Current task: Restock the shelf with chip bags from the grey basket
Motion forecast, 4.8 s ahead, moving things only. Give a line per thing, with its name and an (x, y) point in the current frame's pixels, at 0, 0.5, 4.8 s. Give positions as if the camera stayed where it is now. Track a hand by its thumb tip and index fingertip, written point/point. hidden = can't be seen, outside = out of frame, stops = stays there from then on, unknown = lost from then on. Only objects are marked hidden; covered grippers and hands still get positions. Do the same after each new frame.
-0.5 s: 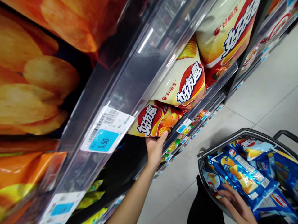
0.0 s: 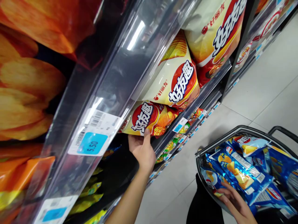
red and cream chip bag: (149, 119) (149, 119) (145, 132)
left hand: (148, 127)/(138, 126) (142, 131)/(133, 125) unknown

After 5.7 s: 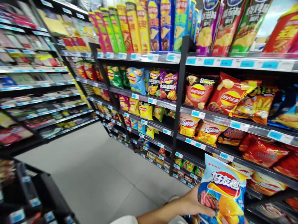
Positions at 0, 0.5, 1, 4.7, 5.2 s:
blue steak-flavor chip bag: (223, 193) (190, 176) (163, 148) (184, 186) (194, 176)
left hand: outside/(219, 189) (188, 187)/(187, 176) (158, 152)/(161, 154) unknown

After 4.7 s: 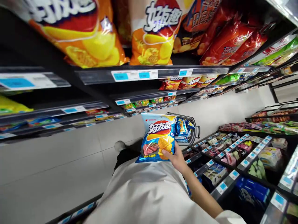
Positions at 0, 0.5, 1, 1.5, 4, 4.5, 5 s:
blue steak-flavor chip bag: (158, 138) (160, 112) (150, 108) (148, 107) hidden (130, 127) (141, 117)
blue steak-flavor chip bag: hidden hidden (131, 71) (131, 71) (96, 55) (101, 73) (120, 80)
right hand: (162, 150)/(165, 139) (162, 120)/(163, 116) (154, 116)/(155, 110) (152, 112)/(152, 109) unknown

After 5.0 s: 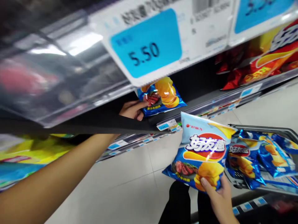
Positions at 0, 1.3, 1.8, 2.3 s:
blue steak-flavor chip bag: (201, 152) (202, 144) (196, 144) (200, 144)
blue steak-flavor chip bag: (159, 95) (153, 52) (159, 53) (166, 55)
left hand: (150, 102)/(144, 106) (153, 71)/(150, 73) unknown
right hand: (201, 174)/(204, 164) (201, 166)/(206, 156) (197, 166)/(200, 156) (204, 170)/(204, 153)

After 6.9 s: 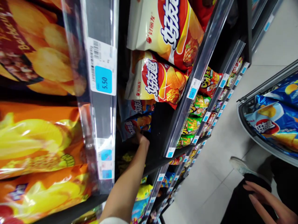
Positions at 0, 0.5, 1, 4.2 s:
left hand: (135, 127)/(135, 128) (141, 133)/(143, 133) (175, 155)/(169, 147) (163, 141)/(156, 135)

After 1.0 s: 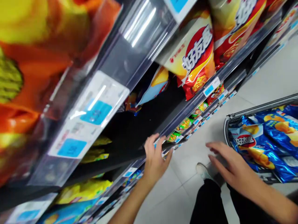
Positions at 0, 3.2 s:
left hand: (171, 147)/(167, 136) (156, 129)/(148, 120)

